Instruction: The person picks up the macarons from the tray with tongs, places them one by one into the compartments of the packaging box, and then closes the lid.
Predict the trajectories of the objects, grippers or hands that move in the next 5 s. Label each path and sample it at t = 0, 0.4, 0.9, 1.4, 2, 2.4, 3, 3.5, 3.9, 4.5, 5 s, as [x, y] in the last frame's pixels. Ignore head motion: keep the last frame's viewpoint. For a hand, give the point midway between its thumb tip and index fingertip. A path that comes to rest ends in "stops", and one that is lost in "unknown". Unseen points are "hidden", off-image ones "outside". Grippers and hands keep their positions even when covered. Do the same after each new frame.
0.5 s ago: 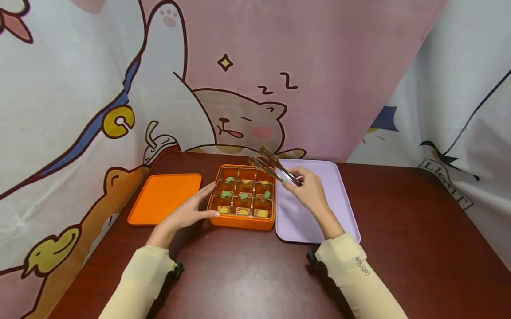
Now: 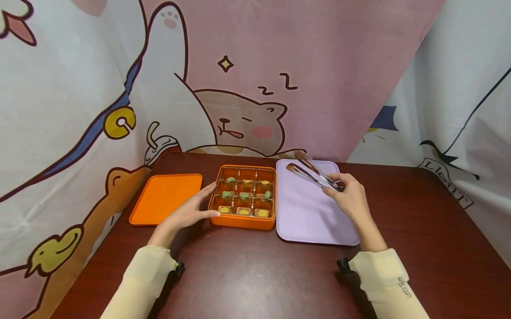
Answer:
metal tongs: [318, 175] [342, 189] [350, 204] [360, 212] stops
orange box lid: [167, 198] [167, 198] [167, 198] [167, 198] [167, 198] [167, 198] [165, 200] [163, 192] [190, 179] [233, 158] [240, 170]
right hand: [332, 183] [356, 198] [363, 210] [367, 192] [283, 185] [205, 214] [193, 220] [200, 213] [231, 192] [274, 173] [283, 170]

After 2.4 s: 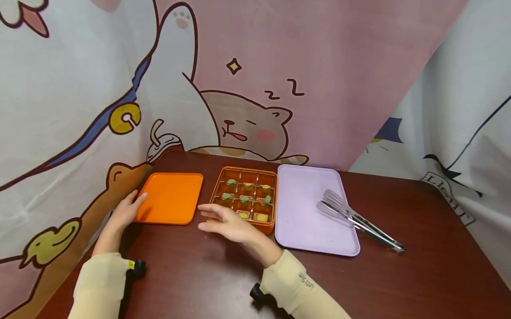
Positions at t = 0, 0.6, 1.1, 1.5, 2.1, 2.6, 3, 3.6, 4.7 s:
orange box lid: [168, 198] [166, 198] [165, 190] [193, 179] [238, 161] [244, 173] [246, 180] [245, 191] hidden
left hand: [145, 193] [139, 203] [134, 191] [159, 177] [200, 161] [212, 162] [220, 175] [221, 189] unknown
right hand: [206, 215] [193, 220] [200, 214] [233, 194] [277, 177] [286, 175] [283, 184] [280, 193] unknown

